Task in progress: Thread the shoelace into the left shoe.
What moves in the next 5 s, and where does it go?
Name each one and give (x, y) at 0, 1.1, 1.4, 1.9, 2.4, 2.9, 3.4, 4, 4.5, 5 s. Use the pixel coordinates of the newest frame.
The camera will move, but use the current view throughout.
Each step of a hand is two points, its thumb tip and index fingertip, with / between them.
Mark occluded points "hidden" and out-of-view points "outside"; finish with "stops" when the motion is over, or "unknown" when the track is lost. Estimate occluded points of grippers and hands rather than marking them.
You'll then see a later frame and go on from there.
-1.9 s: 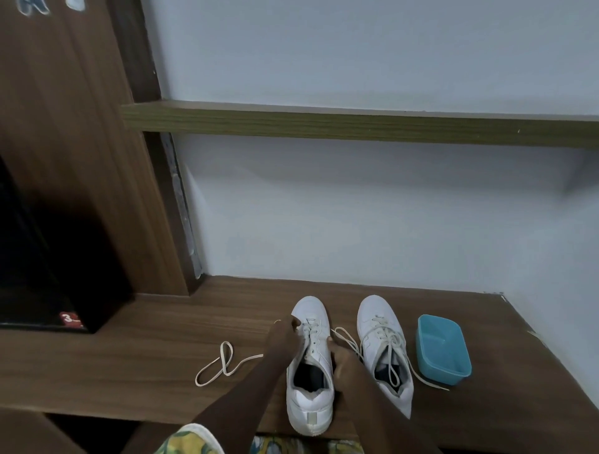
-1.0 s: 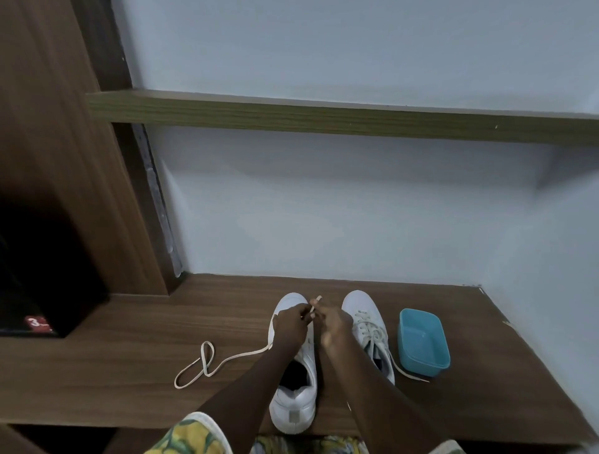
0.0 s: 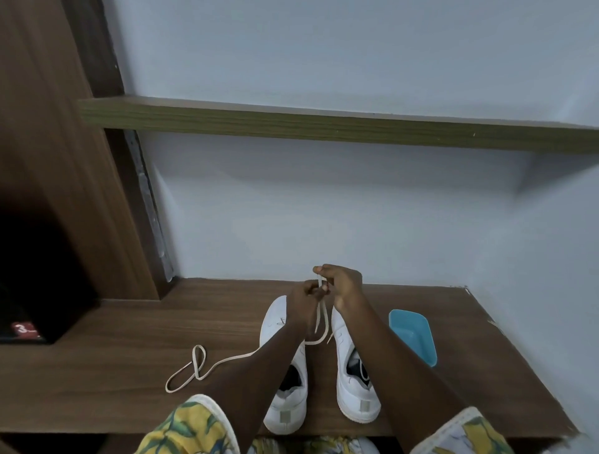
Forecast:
cream shoelace: (318, 323) (321, 320) (324, 312) (319, 365) (274, 336) (270, 339) (275, 340) (255, 350) (229, 358) (204, 366)
left hand: (325, 289)/(330, 289) (319, 354)/(307, 346) (317, 350)/(308, 341) (286, 345)/(277, 338) (273, 339)/(275, 349) (269, 342)/(273, 351) (269, 339)/(274, 347) (268, 347)/(261, 361) (197, 358)/(186, 376) (274, 333)/(278, 335)
right hand: (313, 275)/(317, 271) (335, 230)/(341, 225) (343, 214)/(346, 207) (314, 273)/(310, 266) (292, 334)/(284, 336) (287, 329)/(285, 330) (288, 334)/(282, 330) (276, 345)/(299, 337) (279, 347)/(303, 350) (281, 348)/(295, 358)

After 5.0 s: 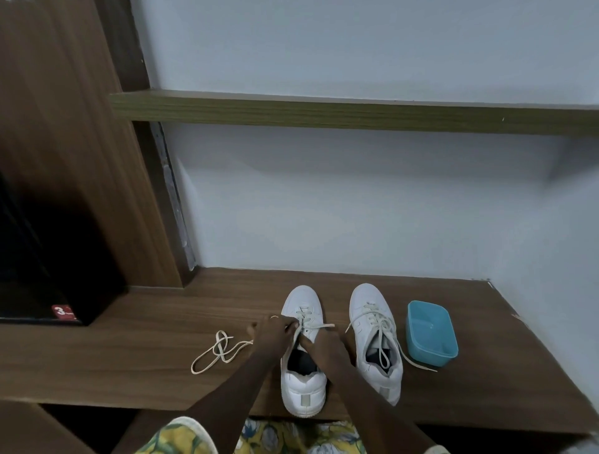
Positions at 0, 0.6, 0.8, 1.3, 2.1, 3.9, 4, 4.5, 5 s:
cream shoelace: (226, 350) (261, 333) (257, 335) (244, 342) (226, 353) (240, 343) (241, 340) (283, 295) (298, 289)
left hand: (293, 321)/(297, 323) (246, 347)/(252, 351) (231, 348)/(235, 349) (211, 357)/(207, 357) (279, 330)/(283, 332) (294, 321)/(302, 318) (300, 317)/(307, 319) (287, 299)/(291, 308) (265, 321)/(270, 324)
right hand: (300, 335)/(314, 345) (299, 338)/(322, 321) (300, 339)/(324, 327) (300, 339)/(320, 333) (299, 337)/(311, 316) (293, 306)/(296, 319) (288, 304)/(294, 316) (291, 291)/(297, 288) (330, 254)/(326, 259)

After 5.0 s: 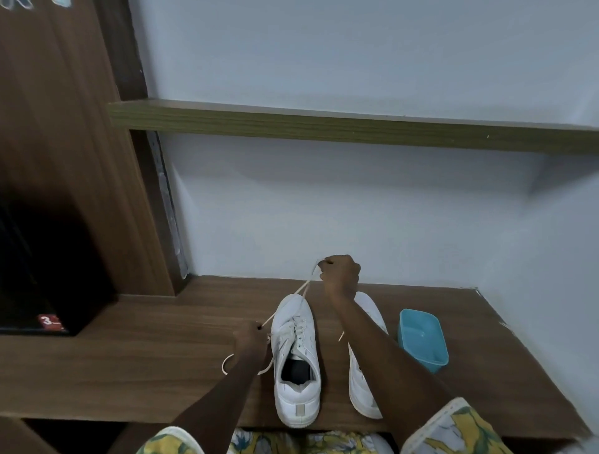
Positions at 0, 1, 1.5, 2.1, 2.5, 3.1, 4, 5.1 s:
cream shoelace: (292, 298) (309, 296) (278, 307) (246, 340) (266, 352) (247, 344) (251, 348) (252, 348)
left hand: (259, 330)/(264, 333) (297, 301)/(292, 309) (247, 320)/(246, 325) (302, 292)/(310, 300) (279, 304)/(285, 302) (289, 326)/(296, 321) (297, 335)/(293, 321) (295, 338)/(290, 323)
right hand: (324, 263)/(320, 268) (318, 279)/(316, 285) (340, 277)/(338, 278) (299, 291)/(303, 293) (293, 373)/(302, 338) (314, 337)/(310, 343) (316, 338)/(319, 345) (311, 333)/(307, 342)

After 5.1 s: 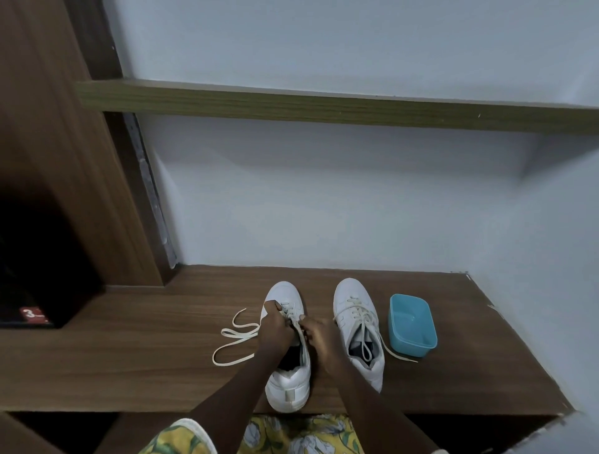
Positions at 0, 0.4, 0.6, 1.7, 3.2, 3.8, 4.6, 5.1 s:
cream shoelace: (241, 336) (242, 336) (241, 335) (302, 321) (299, 325) (294, 330) (289, 327) (280, 328)
left hand: (285, 325)/(280, 311) (288, 323)/(285, 310) (283, 318)/(284, 312) (284, 342)/(290, 339) (277, 343)/(284, 329) (275, 342)/(282, 330) (273, 345)/(281, 332) (269, 347)/(270, 347)
right hand: (301, 320)/(296, 329) (299, 322)/(296, 323) (313, 321)/(307, 316) (347, 303)/(345, 305) (331, 320)/(329, 323) (317, 324)/(310, 334) (304, 323)/(290, 320) (313, 323)/(302, 317)

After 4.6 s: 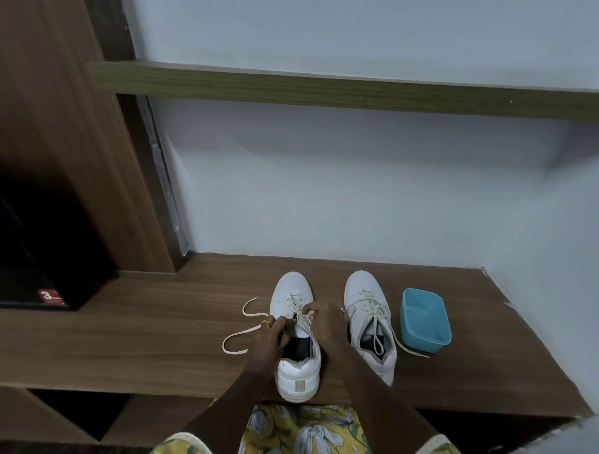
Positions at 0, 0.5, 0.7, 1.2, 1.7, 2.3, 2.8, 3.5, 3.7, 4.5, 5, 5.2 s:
cream shoelace: (299, 317) (290, 318) (282, 320) (265, 316) (267, 288) (276, 276) (276, 274) (276, 264) (282, 263) (276, 291) (281, 318) (285, 312)
left hand: (284, 335)/(291, 322) (280, 337)/(280, 337) (273, 336)/(283, 335) (285, 315)/(293, 314) (278, 285)/(276, 308) (286, 279)/(282, 296) (282, 273)/(286, 279) (290, 257)/(293, 264) (291, 256)/(298, 262) (277, 239)/(285, 240) (287, 280)/(291, 286) (281, 299)/(290, 297)
right hand: (315, 314)/(301, 311) (325, 314)/(313, 308) (325, 313)/(313, 305) (317, 312)/(305, 308) (284, 297)/(282, 289) (284, 292)/(278, 295) (276, 284)/(272, 288) (279, 281)/(273, 279) (280, 277)/(273, 280) (277, 315)/(277, 312) (300, 330)/(306, 309) (308, 320)/(308, 326)

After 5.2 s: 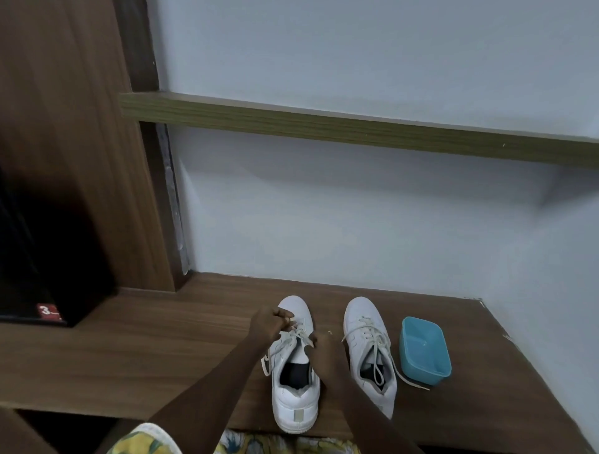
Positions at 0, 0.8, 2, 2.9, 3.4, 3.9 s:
cream shoelace: (285, 337) (307, 339) (316, 342) (325, 350) (304, 345) (305, 346)
left hand: (282, 323)/(291, 321) (300, 339)/(295, 351) (300, 336)/(301, 342) (294, 329)/(296, 333) (286, 341)/(286, 342) (281, 329)/(293, 324)
right hand: (309, 346)/(309, 352) (314, 349)/(316, 349) (326, 342)/(319, 338) (341, 342)/(341, 350) (323, 350)/(314, 351) (320, 345)/(315, 347)

